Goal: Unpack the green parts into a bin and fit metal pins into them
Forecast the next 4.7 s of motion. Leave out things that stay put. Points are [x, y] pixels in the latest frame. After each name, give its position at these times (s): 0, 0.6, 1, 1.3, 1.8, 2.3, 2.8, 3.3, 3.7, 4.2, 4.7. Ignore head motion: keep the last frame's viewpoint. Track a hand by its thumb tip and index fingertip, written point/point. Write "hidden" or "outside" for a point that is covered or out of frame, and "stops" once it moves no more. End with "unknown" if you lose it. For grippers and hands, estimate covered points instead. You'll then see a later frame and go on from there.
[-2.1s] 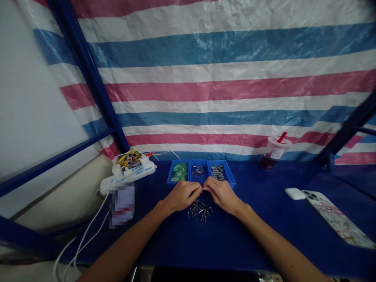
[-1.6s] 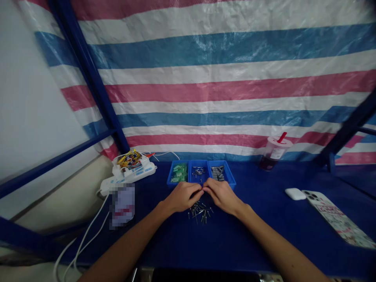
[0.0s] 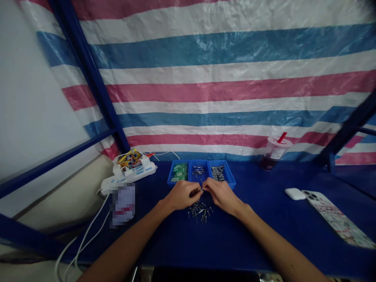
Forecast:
small metal pin: [201, 189] [202, 190] [202, 190] [202, 189] [204, 181] hidden hidden hidden hidden hidden hidden
small metal pin: hidden hidden hidden hidden hidden hidden hidden [208, 190] [204, 183] [202, 179] [203, 182]
left hand: [201, 193]/[197, 196] [201, 192]/[198, 198] [202, 194]/[198, 197] [202, 191]/[198, 194] [199, 184]/[199, 186] [205, 200]/[209, 200] [208, 205]/[209, 207] [205, 192]/[205, 190] [201, 186]/[201, 184] [200, 185]/[201, 183] [202, 188]/[203, 187]
right hand: [208, 188]/[204, 191] [205, 189]/[203, 192] [208, 189]/[204, 192] [207, 187]/[204, 190] [213, 181]/[209, 182] [213, 173]/[213, 169] [209, 177]/[209, 175] [210, 181]/[209, 183] [208, 187]/[204, 184] stops

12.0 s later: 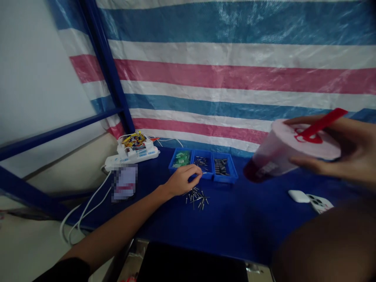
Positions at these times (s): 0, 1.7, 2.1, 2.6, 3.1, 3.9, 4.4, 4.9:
right hand: [292, 150]/[295, 123] [311, 111]/[306, 111] [202, 179]/[200, 176] [205, 175]/[201, 174] [205, 175]/[200, 174] [205, 174]/[201, 172] [207, 173]/[203, 174] [209, 171]/[205, 171]

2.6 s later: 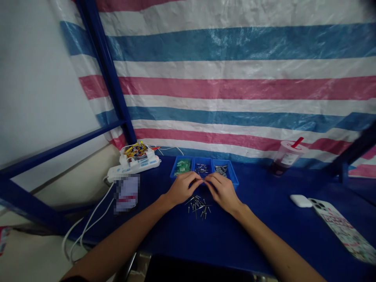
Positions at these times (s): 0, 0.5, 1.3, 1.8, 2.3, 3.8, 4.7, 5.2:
right hand: [207, 183]/[203, 182] [207, 182]/[202, 182] [207, 182]/[203, 180] [209, 181]/[204, 182] [210, 178]/[207, 179] [212, 177]/[209, 178] [216, 177]/[210, 178] [216, 178]/[210, 178]

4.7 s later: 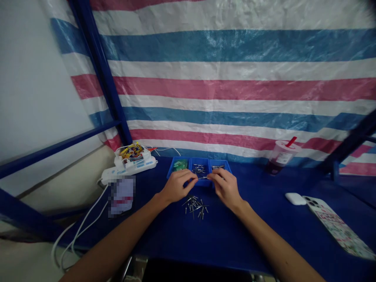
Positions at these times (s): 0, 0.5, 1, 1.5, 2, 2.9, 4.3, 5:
left hand: [197, 181]/[198, 181] [195, 179]/[196, 180] [188, 192]/[188, 194] [185, 192]/[186, 195] [195, 183]/[196, 183] [198, 184]/[201, 184] [198, 183]/[198, 184] [198, 186]/[200, 186]
right hand: [213, 177]/[207, 178] [212, 178]/[206, 178] [215, 170]/[214, 165] [211, 173]/[209, 168] [202, 185]/[199, 184] stops

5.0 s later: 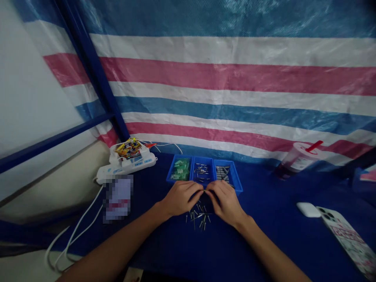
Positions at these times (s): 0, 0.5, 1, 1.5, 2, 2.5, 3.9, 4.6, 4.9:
small metal pin: [204, 190] [203, 190] [202, 190] [203, 190] [201, 192] [201, 189] [203, 189] [204, 188] [214, 180]
right hand: [209, 192]/[205, 193] [209, 193]/[203, 192] [207, 194]/[201, 192] [207, 192]/[202, 192] [206, 193]/[202, 194] [207, 193]/[202, 191] [208, 192]/[205, 190] [209, 190]/[206, 190] [221, 183]/[216, 181]

